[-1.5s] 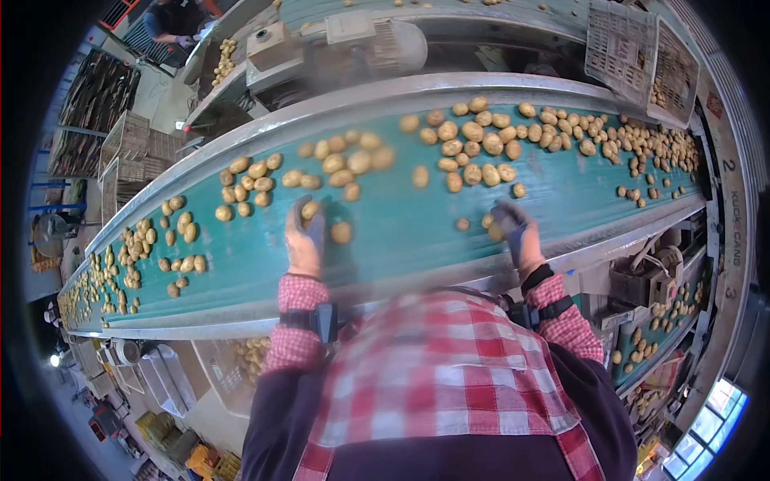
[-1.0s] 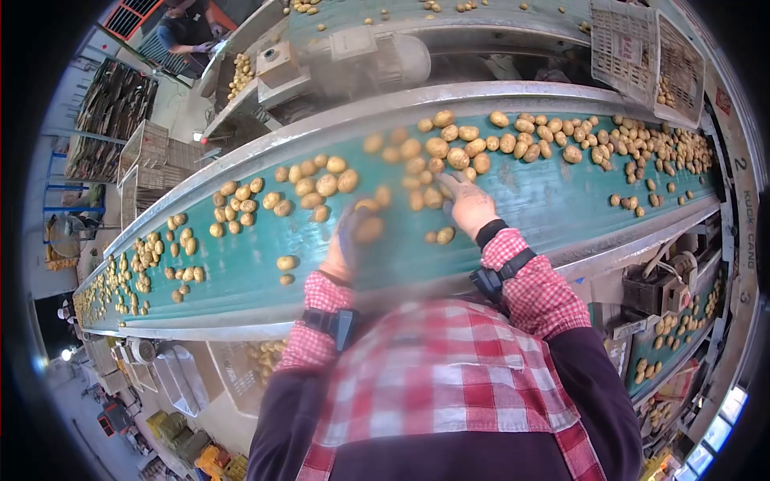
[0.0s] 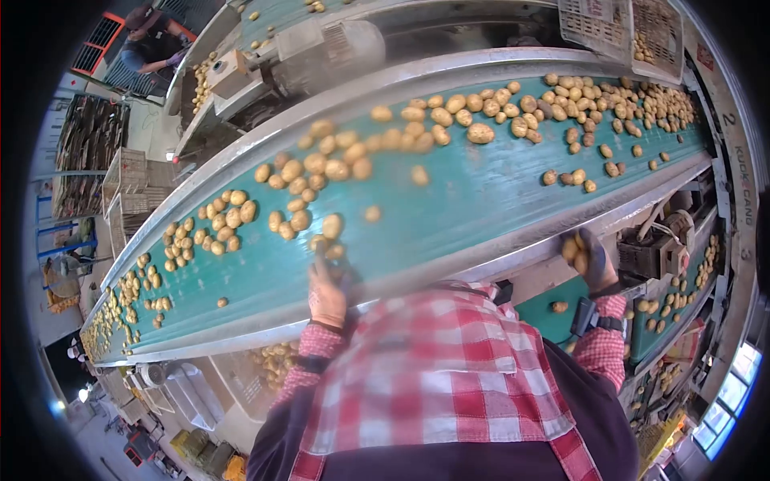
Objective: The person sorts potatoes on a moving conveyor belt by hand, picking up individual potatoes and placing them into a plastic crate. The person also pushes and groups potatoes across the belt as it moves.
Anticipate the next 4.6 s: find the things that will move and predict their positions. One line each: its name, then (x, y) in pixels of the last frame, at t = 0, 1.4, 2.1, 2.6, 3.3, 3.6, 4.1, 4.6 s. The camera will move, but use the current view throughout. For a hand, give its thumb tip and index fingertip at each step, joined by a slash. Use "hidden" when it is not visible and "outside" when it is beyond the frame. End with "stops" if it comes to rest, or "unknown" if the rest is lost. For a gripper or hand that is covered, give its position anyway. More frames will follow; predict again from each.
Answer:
double handful of small potatoes: hidden hidden hidden hidden hidden hidden (631, 171) (658, 163)
left hand: (343, 276)/(323, 245) (544, 177)/(531, 162) (511, 127)/(502, 115) (599, 186)/(599, 172) (611, 192)/(611, 184) (611, 191)/(608, 177) (632, 179)/(627, 163) (660, 171)/(660, 158)
right hand: (583, 237)/(565, 239) (521, 178)/(495, 155) (578, 135)/(573, 128) (588, 164)/(577, 152) (655, 130)/(648, 130) (636, 156)/(630, 146) (639, 168)/(627, 159) (667, 168)/(652, 154)

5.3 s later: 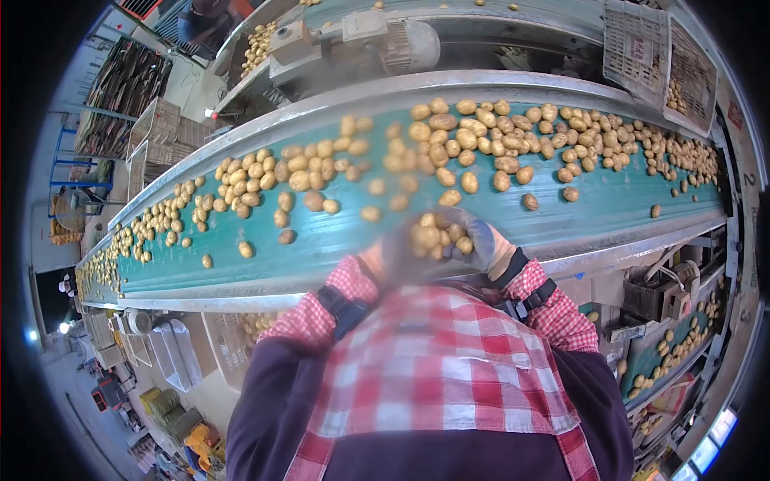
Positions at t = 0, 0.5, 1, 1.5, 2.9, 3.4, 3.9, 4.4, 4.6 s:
double handful of small potatoes: (438, 237) (504, 208) (543, 203) (594, 25) hidden hidden hidden hidden hidden
left hand: (437, 243)/(448, 240) (501, 207)/(506, 196) (545, 218)/(545, 202) (578, 14)/outside (548, 162)/(539, 144) (610, 162)/(609, 139) (606, 132)/(599, 124) (540, 251)/(523, 249) (546, 267)/(524, 275)
right hand: (447, 232)/(434, 213) (533, 186)/(511, 177) (557, 186)/(544, 176) (612, 15)/(590, 12) (636, 206)/(630, 196) (647, 200)/(642, 190) (665, 199)/(661, 190) (659, 178)/(657, 169) (653, 182)/(650, 173)

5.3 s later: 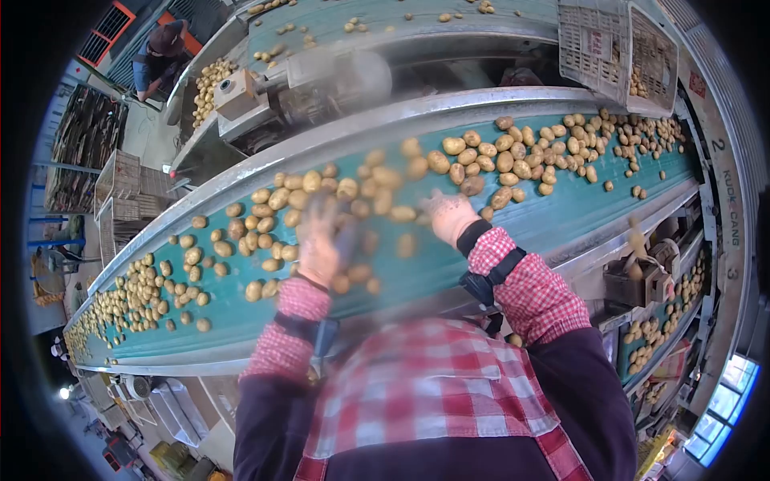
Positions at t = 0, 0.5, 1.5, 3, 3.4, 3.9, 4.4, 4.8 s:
handful of small potatoes: hidden hidden hidden hidden hidden hidden (613, 149) (655, 157)
left hand: (343, 221)/(336, 197) (326, 183)/(310, 167) (410, 168)/(389, 157) (593, 185)/(591, 170) (614, 149)/(615, 140) (618, 144)/(614, 137) (608, 144)/(601, 135) (661, 160)/(659, 145)
right hand: (433, 219)/(423, 207) (502, 67)/(489, 55) (620, 263)/(621, 256) (639, 130)/(633, 124) (628, 161)/(626, 153) (623, 138)/(619, 131) (617, 146)/(611, 140) (653, 148)/(646, 143)

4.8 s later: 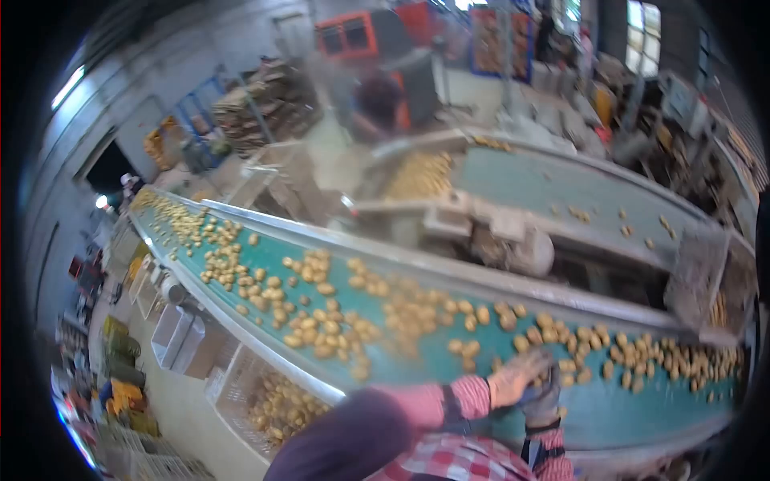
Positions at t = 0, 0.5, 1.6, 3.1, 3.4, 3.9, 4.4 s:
handful of small potatoes: (539, 375) (626, 268) hidden hidden hidden hidden hidden
handful of small potatoes: hidden hidden hidden (657, 366) (680, 400) (699, 392) hidden
left hand: (539, 382)/(549, 357) (508, 389)/(517, 374) (347, 427)/(335, 420) (645, 364)/(646, 353) (675, 381)/(676, 369) (680, 375)/(681, 360) (672, 381)/(675, 369)
right hand: (555, 364)/(542, 353) (638, 271)/(627, 267) (615, 351)/(616, 335) (660, 370)/(658, 358) (686, 388)/(677, 385) (708, 383)/(701, 381) (699, 330)/(693, 323)

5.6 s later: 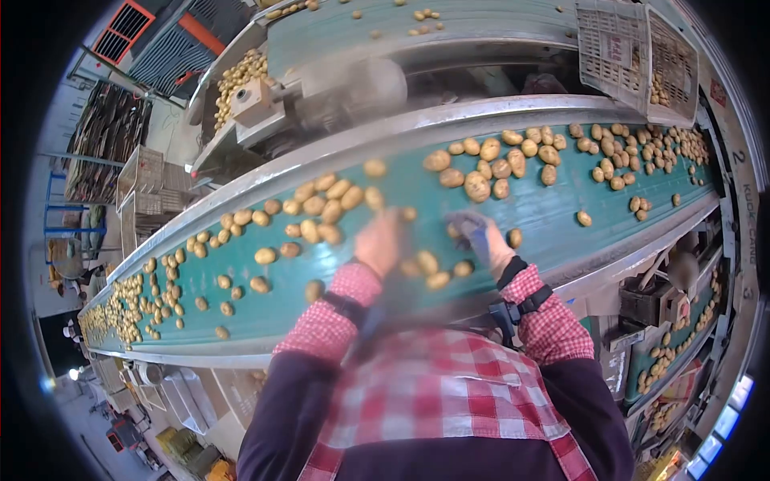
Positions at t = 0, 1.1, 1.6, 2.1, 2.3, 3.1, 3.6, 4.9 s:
handful of yellow potatoes: (455, 231) (553, 226) (598, 215) hidden hidden hidden hidden hidden
handful of brownish potatoes: hidden hidden hidden hidden hidden (616, 162) (687, 281) hidden
left hand: (401, 237)/(401, 215) (539, 206)/(535, 188) (474, 200)/(468, 173) (500, 239)/(483, 224) (496, 239)/(480, 222) (626, 175)/(618, 147) (510, 185)/(494, 171) (664, 158)/(655, 151)
right hand: (460, 219)/(452, 214) (560, 223)/(543, 206) (602, 196)/(594, 195) (552, 149)/(549, 139) (550, 170)/(543, 157) (621, 167)/(605, 156) (691, 260)/(684, 266) (679, 169)/(672, 166)

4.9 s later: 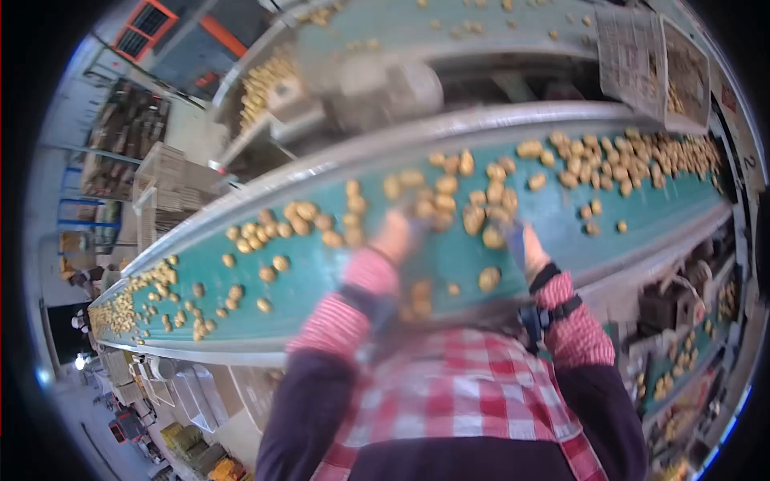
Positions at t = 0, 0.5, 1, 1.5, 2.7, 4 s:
handful of large potatoes: (491, 228) (463, 213) (632, 273) hidden hidden hidden
brownish potato: hidden hidden hidden hidden (598, 147) (701, 287)
left hand: (429, 216)/(420, 204) (458, 198)/(457, 200) (640, 273)/(637, 261) (551, 162)/(543, 145) (522, 178)/(516, 154) (621, 161)/(615, 145)
right hand: (492, 225)/(488, 218) (468, 218)/(460, 192) (646, 254)/(628, 247) (664, 278)/(662, 273) (601, 150)/(593, 145) (710, 263)/(707, 262)

